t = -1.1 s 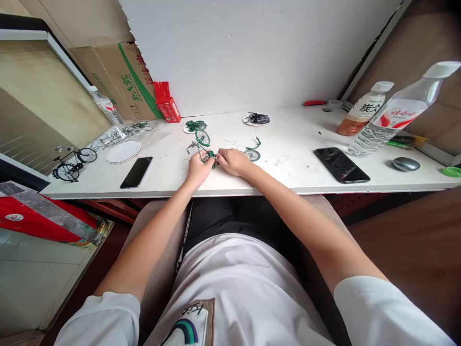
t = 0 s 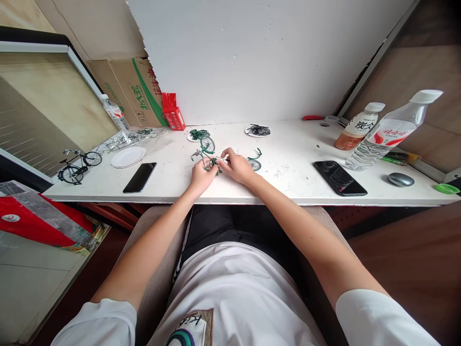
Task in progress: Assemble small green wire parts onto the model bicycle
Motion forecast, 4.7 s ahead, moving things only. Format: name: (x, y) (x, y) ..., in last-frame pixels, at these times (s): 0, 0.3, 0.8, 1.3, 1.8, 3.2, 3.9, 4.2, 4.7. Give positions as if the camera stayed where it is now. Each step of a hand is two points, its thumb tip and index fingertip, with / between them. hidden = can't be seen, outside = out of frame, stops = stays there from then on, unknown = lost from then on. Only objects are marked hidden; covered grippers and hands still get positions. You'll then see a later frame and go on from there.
green model bicycle: (207, 155) (207, 154) (207, 153) (210, 147) (206, 151) (204, 158) (201, 158) (195, 152) (196, 151)
thin metal hand tool: (224, 159) (226, 161) (227, 160) (228, 156) (226, 157) (229, 156) (234, 147) (240, 148) hidden
left hand: (219, 166)/(217, 163) (221, 166)/(217, 161) (220, 163)/(215, 159) (220, 159)/(214, 160) (220, 158)/(211, 163) (216, 159)/(212, 153) (212, 159)/(208, 156) (206, 157)/(205, 154) (203, 153)/(203, 153)
right hand: (218, 161)/(221, 157) (218, 161)/(220, 167) (219, 160)/(221, 165) (223, 157)/(226, 156) (220, 158)/(225, 160) (222, 156)/(223, 157) (231, 146)/(226, 154) (237, 151)/(237, 158) (253, 156)/(250, 157)

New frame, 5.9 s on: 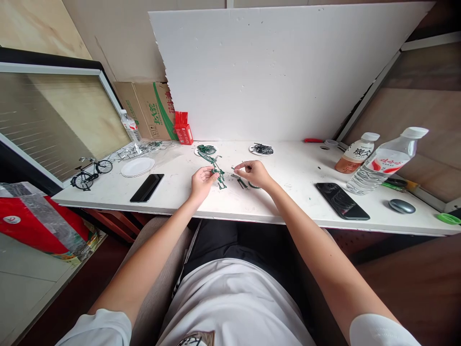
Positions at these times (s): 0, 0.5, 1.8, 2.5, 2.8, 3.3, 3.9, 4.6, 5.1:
right hand: (234, 170)/(236, 172) (226, 176)/(226, 179) (227, 176)/(227, 180) (226, 178)/(227, 182) (225, 178)/(226, 182) (237, 176)/(236, 177) (235, 179)/(237, 180) (226, 173)/(226, 174) (226, 175)/(225, 175)

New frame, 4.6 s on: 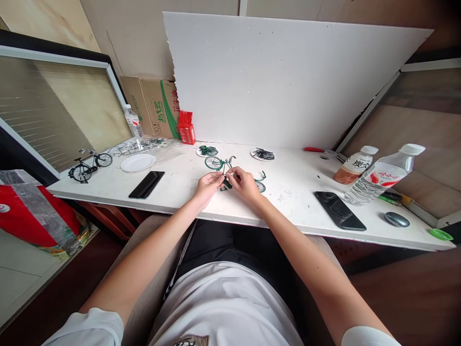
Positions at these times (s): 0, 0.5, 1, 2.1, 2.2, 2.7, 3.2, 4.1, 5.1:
right hand: (227, 175)/(227, 176) (227, 176)/(226, 177) (231, 174)/(232, 175) (238, 192)/(242, 192) (235, 187)/(239, 189) (227, 182)/(230, 183) (230, 181)/(232, 185) (227, 178)/(229, 176) (235, 186)/(237, 188)

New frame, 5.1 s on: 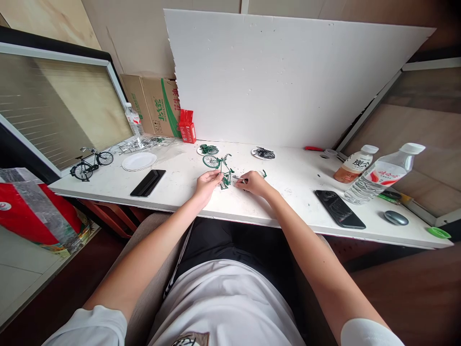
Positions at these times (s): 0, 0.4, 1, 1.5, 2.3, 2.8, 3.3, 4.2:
right hand: (236, 185)/(237, 187) (236, 181)/(238, 183) (227, 175)/(227, 175) (227, 175)/(226, 176) (228, 178)/(223, 176) (227, 179)/(222, 176) (230, 173)/(230, 169) (236, 170)/(232, 172)

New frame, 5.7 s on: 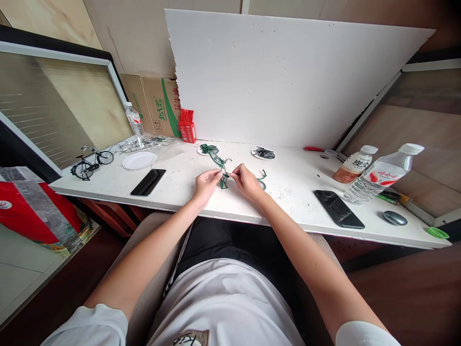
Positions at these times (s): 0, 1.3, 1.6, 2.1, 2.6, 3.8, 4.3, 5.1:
thin metal hand tool: (233, 175) hidden hidden hidden (234, 166) (241, 165) (240, 166) hidden
right hand: (232, 174)/(234, 176) (228, 173)/(230, 186) (227, 176)/(228, 183) (229, 177)/(228, 187) (231, 171)/(239, 179) (232, 172)/(241, 174) stops

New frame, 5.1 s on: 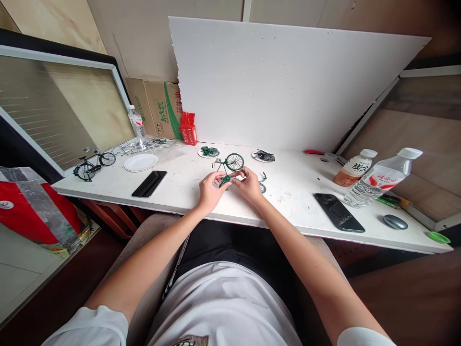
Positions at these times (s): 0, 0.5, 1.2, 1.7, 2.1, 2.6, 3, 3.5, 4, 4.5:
thin metal hand tool: hidden hidden (244, 164) (232, 171) (234, 172) stops
left hand: (230, 182)/(226, 175) (230, 183)/(227, 176) (228, 180)/(224, 172) (221, 173)/(218, 170) stops
right hand: (231, 178)/(243, 178) (231, 179)/(244, 179) (237, 169)/(240, 176) (235, 172)/(228, 170) (233, 172)/(230, 172) stops

